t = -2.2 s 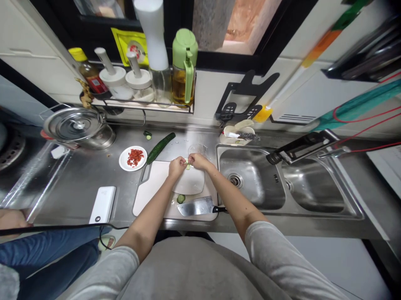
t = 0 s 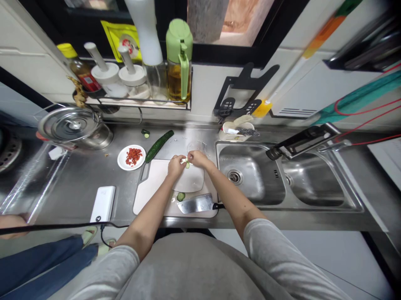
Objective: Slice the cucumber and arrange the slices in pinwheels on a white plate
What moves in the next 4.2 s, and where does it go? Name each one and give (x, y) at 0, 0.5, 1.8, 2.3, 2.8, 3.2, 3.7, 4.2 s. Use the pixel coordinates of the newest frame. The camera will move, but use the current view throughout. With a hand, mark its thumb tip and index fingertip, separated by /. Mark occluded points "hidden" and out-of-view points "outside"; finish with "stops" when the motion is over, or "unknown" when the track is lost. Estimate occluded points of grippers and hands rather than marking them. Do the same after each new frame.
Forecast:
left hand: (185, 163)/(186, 158) (185, 162)/(186, 161) (186, 163)/(188, 163) (185, 163)/(187, 162) (177, 162)/(179, 159) (176, 162)/(177, 160) (167, 194)/(165, 192) (174, 200)/(173, 198)
right hand: (190, 160)/(189, 159) (190, 158)/(190, 157) (189, 158)/(190, 156) (189, 158)/(190, 156) (189, 160)/(192, 158) (188, 161)/(192, 159) (197, 150)/(198, 151) (200, 205)/(199, 207)

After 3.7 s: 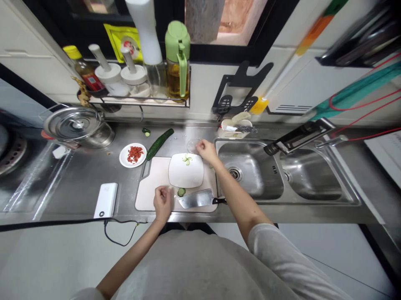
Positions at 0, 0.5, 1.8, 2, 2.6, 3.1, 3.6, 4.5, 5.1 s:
thin cucumber slice: hidden hidden hidden hidden (178, 197) (179, 190) (177, 183) (176, 178) (179, 177)
stack of cucumber slices: (182, 192) (182, 192) (172, 197) stops
left hand: (168, 189)/(166, 187) (175, 195)/(174, 193) (172, 196)/(171, 192) (172, 196)/(172, 194) (177, 198)/(178, 197) (178, 192)/(177, 186) (173, 179)/(176, 186) (178, 179)/(176, 176) (181, 179)/(178, 175)
right hand: (197, 146)/(198, 148) (200, 199)/(199, 201) (181, 200)/(179, 197) (181, 200)/(180, 196) (182, 199)/(179, 197) (184, 189)/(184, 193) (181, 183)/(180, 184) (180, 182)/(179, 184) (182, 181)/(182, 183)

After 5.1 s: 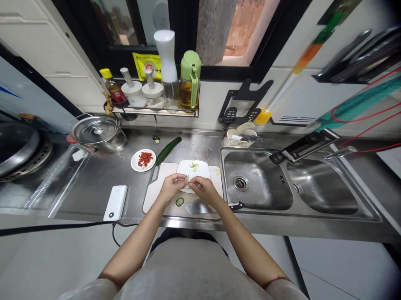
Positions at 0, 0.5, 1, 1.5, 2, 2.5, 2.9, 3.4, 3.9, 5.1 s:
thin cucumber slice: (187, 180) (197, 180) (205, 175) (205, 175) (205, 176) (205, 176) (205, 177) (206, 176) stops
left hand: (189, 181)/(187, 178) (199, 180)/(196, 178) (204, 176)/(203, 172) (203, 176)/(203, 172) (204, 175)/(203, 172) (205, 174)/(201, 174) stops
right hand: (190, 184)/(190, 187) (198, 183)/(198, 186) (207, 177)/(207, 179) (207, 176)/(208, 178) (208, 176)/(209, 177) (208, 178)/(210, 179) (206, 178)/(211, 180) (206, 178)/(211, 179) (206, 175)/(211, 178) (207, 174)/(210, 174)

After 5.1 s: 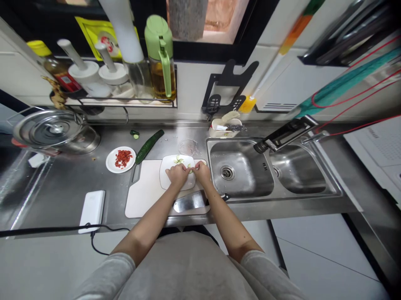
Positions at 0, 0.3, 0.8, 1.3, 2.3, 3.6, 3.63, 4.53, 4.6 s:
left hand: (190, 167)/(185, 171) (190, 167)/(185, 171) (190, 167)/(185, 172) (190, 168)/(185, 172) (188, 168)/(187, 168) (163, 201)/(160, 197) (164, 201)/(161, 197) (164, 201)/(166, 200) (163, 200)/(165, 198)
right hand: (193, 168)/(195, 167) (193, 168)/(196, 168) (194, 167)/(197, 168) (196, 165)/(198, 166) (192, 168)/(194, 168) (183, 192)/(184, 192) (181, 194)/(182, 194) (169, 200)/(168, 202) (170, 198)/(169, 200)

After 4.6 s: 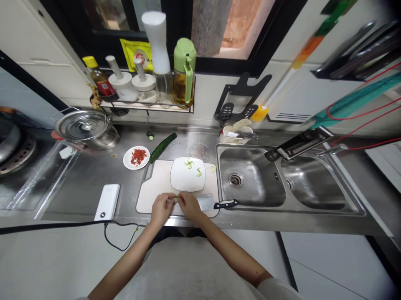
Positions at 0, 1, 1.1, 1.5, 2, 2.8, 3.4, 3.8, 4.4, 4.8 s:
thin cucumber slice: (175, 199) (176, 192) (175, 191) (177, 189) (193, 182) (199, 171) (200, 171) (199, 174) (195, 173) (195, 173)
left hand: (174, 198)/(175, 197) (177, 191)/(176, 195) (178, 191)/(176, 194) (181, 190)/(178, 193) (195, 181)/(191, 179) (199, 171)/(197, 170) (200, 169)/(199, 166) (199, 170)/(196, 175) (194, 172)/(193, 176) (193, 172)/(192, 176)
right hand: (180, 198)/(179, 199) (180, 194)/(177, 193) (180, 194)/(176, 194) (181, 194)/(179, 195) (194, 181)/(195, 182) (202, 170)/(202, 170) (201, 169)/(202, 171) (207, 169)/(206, 170) (202, 172)/(202, 173) (201, 172)/(202, 171)

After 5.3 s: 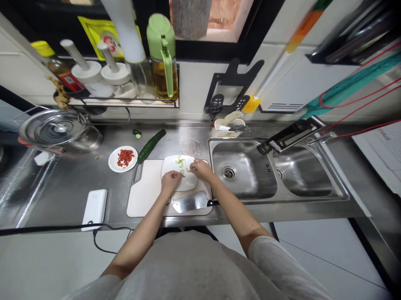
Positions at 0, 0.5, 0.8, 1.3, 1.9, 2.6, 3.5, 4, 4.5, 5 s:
thin cucumber slice: (182, 173) (182, 179) (181, 189) (180, 188) (180, 189) (180, 189) (186, 178) (191, 168) stops
left hand: (181, 173)/(180, 177) (181, 179)/(180, 184) (180, 189)/(179, 195) (179, 189)/(178, 194) (179, 189)/(178, 194) (180, 189)/(178, 194) (185, 179)/(183, 184) (190, 168)/(189, 169) stops
right hand: (191, 169)/(192, 170) (197, 164)/(195, 163) (192, 167)/(194, 168) (193, 167)/(196, 167) (196, 169)/(200, 169) (197, 171)/(195, 170) (189, 181)/(188, 181) (193, 172)/(193, 173) stops

